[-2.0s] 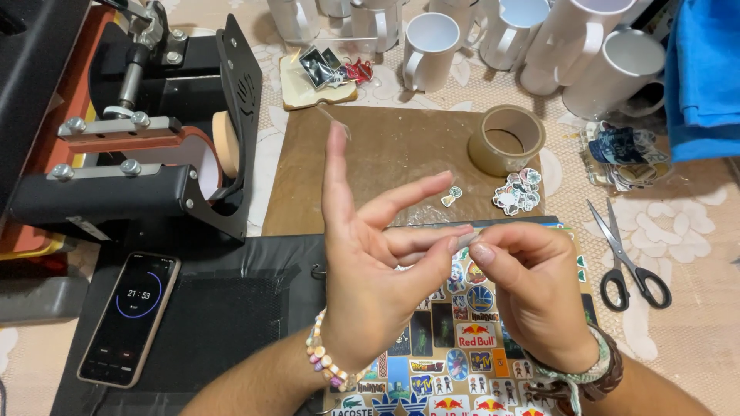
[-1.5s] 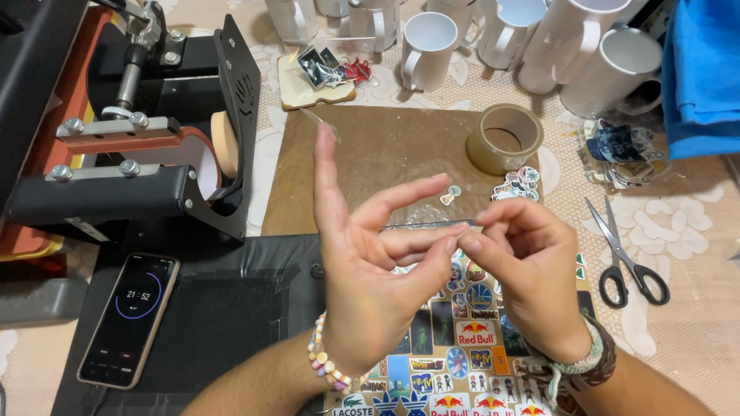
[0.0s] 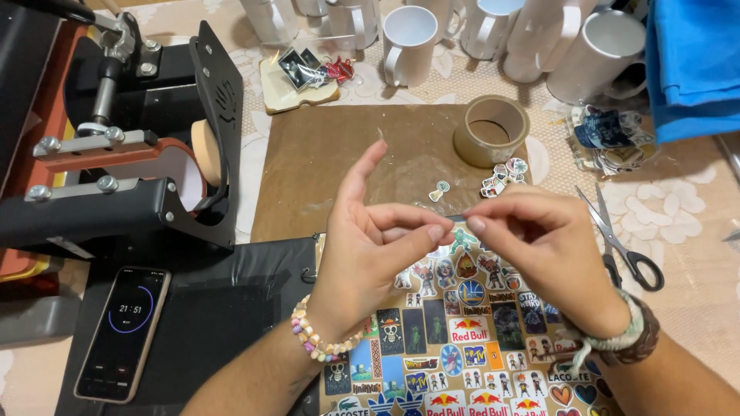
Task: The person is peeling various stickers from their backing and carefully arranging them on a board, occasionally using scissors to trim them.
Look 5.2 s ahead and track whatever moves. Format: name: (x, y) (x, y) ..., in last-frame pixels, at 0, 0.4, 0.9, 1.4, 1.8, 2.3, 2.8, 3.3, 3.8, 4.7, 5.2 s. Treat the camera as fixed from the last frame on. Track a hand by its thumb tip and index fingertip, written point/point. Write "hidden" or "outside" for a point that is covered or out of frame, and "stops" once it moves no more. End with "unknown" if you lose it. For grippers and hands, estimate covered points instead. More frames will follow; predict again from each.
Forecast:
small round sticker: (443, 186) (443, 186) (443, 186) (446, 181) (448, 176) (450, 171) (472, 205) (473, 207) (474, 206) hidden hidden
strip of clear tape: (382, 138) (378, 136) (351, 109) hidden hidden hidden (410, 115) (407, 113) (403, 115) (449, 194) (445, 194)
left hand: (440, 233)/(383, 149) (436, 228)/(380, 146) (426, 197)/(347, 118) (439, 194)/(480, 151) (452, 189)/(485, 149) (444, 172)/(414, 101) (462, 206)/(410, 129) (470, 212)/(406, 128) (472, 211)/(405, 129) (448, 203)/(449, 198) (444, 202)/(444, 196)
right hand: (470, 223)/(465, 221) (458, 235)/(456, 225) (468, 216)/(471, 220) (516, 192)/(516, 193) (512, 201)/(514, 201) (497, 212)/(494, 220) (478, 217)/(477, 212) (478, 214)/(478, 213) (482, 211)/(479, 206) (523, 180)/(532, 186) (612, 281)/(617, 242)

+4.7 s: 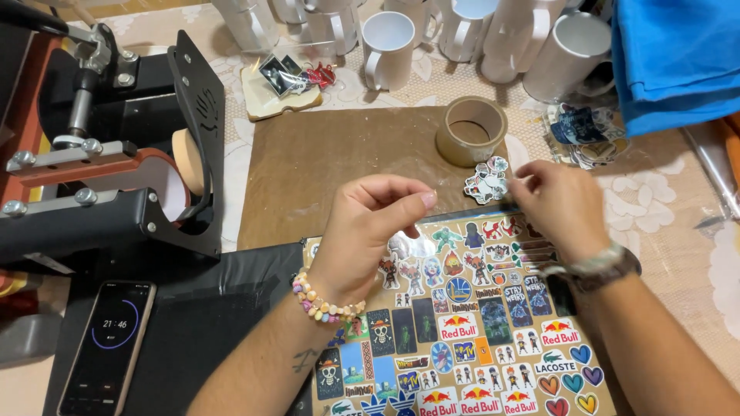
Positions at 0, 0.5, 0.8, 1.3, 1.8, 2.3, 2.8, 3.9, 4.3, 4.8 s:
black-handled scissors: (594, 238) (594, 241) (614, 223) (486, 296) (480, 292) (481, 287) (504, 270) (504, 269) (479, 307) (477, 302)
strip of clear tape: (434, 193) (429, 192) (429, 193) (458, 204) (455, 202) (456, 204) (435, 205) (364, 87) hidden hidden
left hand: (433, 201)/(434, 196) (429, 200)/(428, 195) (427, 200)/(428, 195) (433, 219)/(446, 207) (435, 216)/(444, 202) (439, 217)/(445, 204) (430, 212)/(429, 202) (427, 208)/(360, 99) (435, 223)/(388, 130) (431, 219)/(395, 138)
right hand: (506, 177)/(515, 183) (595, 272)/(598, 234) (607, 256)/(615, 222) (447, 312)/(467, 292) (441, 315)/(461, 301) (443, 306)/(462, 293) (476, 281)/(492, 268) (491, 296)/(507, 267) (442, 347)/(465, 325) (439, 339)/(459, 322)

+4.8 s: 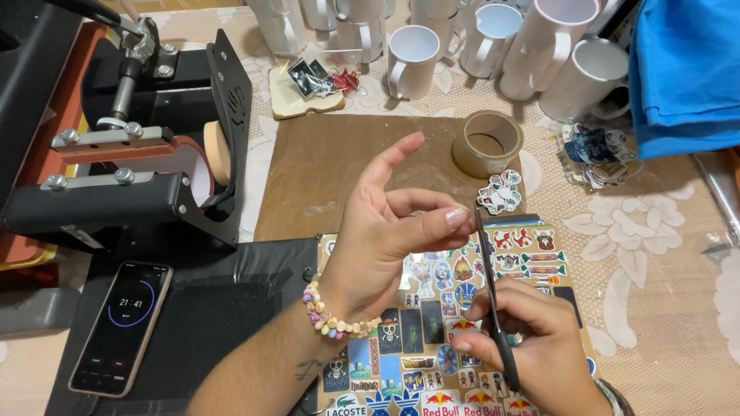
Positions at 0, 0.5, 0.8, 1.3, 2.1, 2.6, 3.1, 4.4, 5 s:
black-handled scissors: (493, 303) (604, 272) (620, 279) stops
small teardrop-shaped sticker: hidden (438, 196) (438, 196) (438, 196) hidden hidden (472, 227) (468, 236) (468, 235)
left hand: (458, 218)/(423, 142) (463, 220)/(424, 148) (478, 238)/(433, 145) (493, 253)/(442, 144) (428, 202)/(463, 149) (437, 196)/(442, 130) (466, 232)/(426, 156) (463, 238)/(402, 153) (462, 243)/(388, 153)
right hand: (452, 339)/(471, 324) (555, 294)/(586, 264) (626, 308)/(637, 280) (514, 263)/(514, 239) (522, 232)/(524, 232) (517, 242)/(514, 237) (482, 222)/(491, 188) (469, 243)/(471, 245) (467, 236)/(475, 238)

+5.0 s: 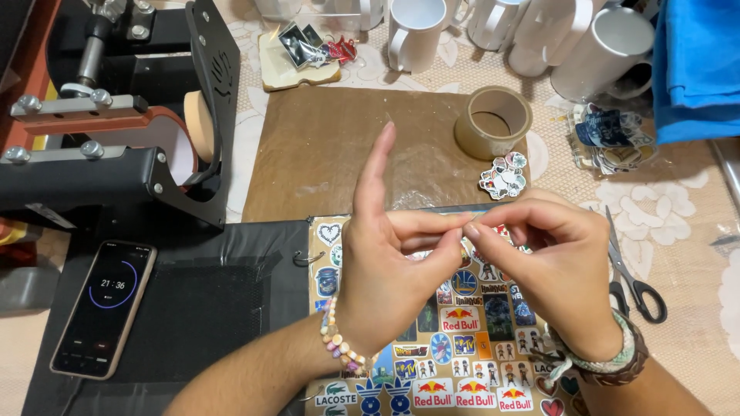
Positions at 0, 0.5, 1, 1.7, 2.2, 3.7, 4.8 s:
small teardrop-shaped sticker: (471, 225) (459, 219) (458, 201) (437, 183) (425, 172) stops
strip of clear tape: hidden hidden hidden (426, 172) (450, 197) (463, 259) (467, 289)
left hand: (464, 235)/(385, 131) (459, 222)/(388, 130) (441, 206)/(430, 143) (418, 212)/(421, 195) (418, 228)/(444, 204) (449, 272)/(451, 251) (458, 290)/(441, 227)
right hand: (469, 226)/(478, 229) (468, 215)/(471, 211) (467, 201)/(467, 204) (428, 161)/(425, 157) (454, 203)/(458, 196) (474, 279)/(469, 267) (504, 291)/(484, 292)

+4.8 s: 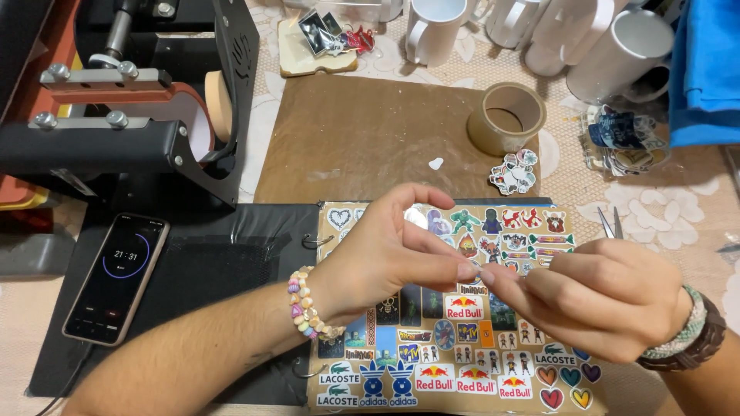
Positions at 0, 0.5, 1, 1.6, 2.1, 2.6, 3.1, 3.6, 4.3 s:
black-handled scissors: (610, 228) (610, 228) (610, 228) (610, 228) (610, 228) (610, 228) (610, 228) (663, 288) (606, 290)
strip of clear tape: (478, 272) (489, 279) (494, 261) (490, 247) (489, 244) (494, 246) (496, 250) (453, 218) (480, 234)
left hand: (469, 272)/(453, 213) (481, 309)/(492, 260) (492, 270)/(492, 261) (485, 252)/(486, 238) (482, 248)/(488, 244) (485, 249)/(498, 250) (486, 250)/(497, 245) (442, 226)/(448, 215) (474, 236)/(477, 230)
right hand: (514, 274)/(494, 275) (499, 288)/(503, 276) (494, 266)/(498, 258) (488, 259)/(483, 239) (540, 264)/(543, 238) (501, 257)/(502, 247) (622, 275)/(628, 246) (634, 314)/(650, 283) (592, 309)/(595, 284)

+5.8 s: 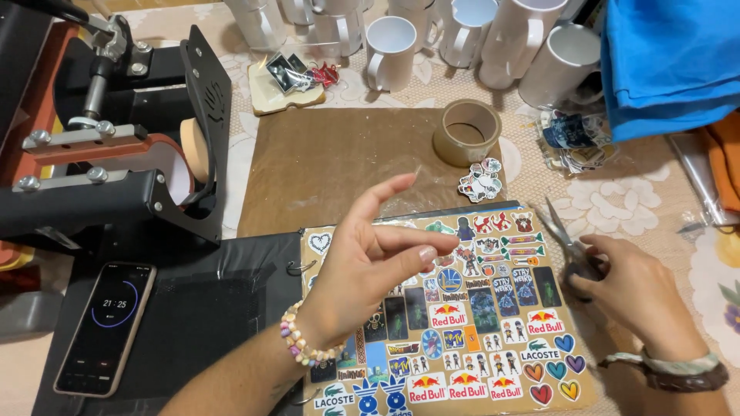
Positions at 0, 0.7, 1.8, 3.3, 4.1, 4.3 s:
black-handled scissors: (575, 251) (577, 246) (577, 246) (576, 257) (459, 309) (458, 304)
strip of clear tape: (417, 171) (418, 180) (430, 192) (408, 223) (420, 242) (421, 240)
left hand: (433, 252)/(415, 181) (439, 273)/(410, 186) (453, 283)/(422, 197) (402, 241)/(405, 222) (413, 247)/(421, 240) (413, 247)/(420, 238)
right hand: (574, 281)/(578, 243) (464, 259)/(466, 254) (468, 258)/(476, 270) (576, 282)/(589, 272) (427, 347)/(448, 312) (427, 346)/(447, 316)

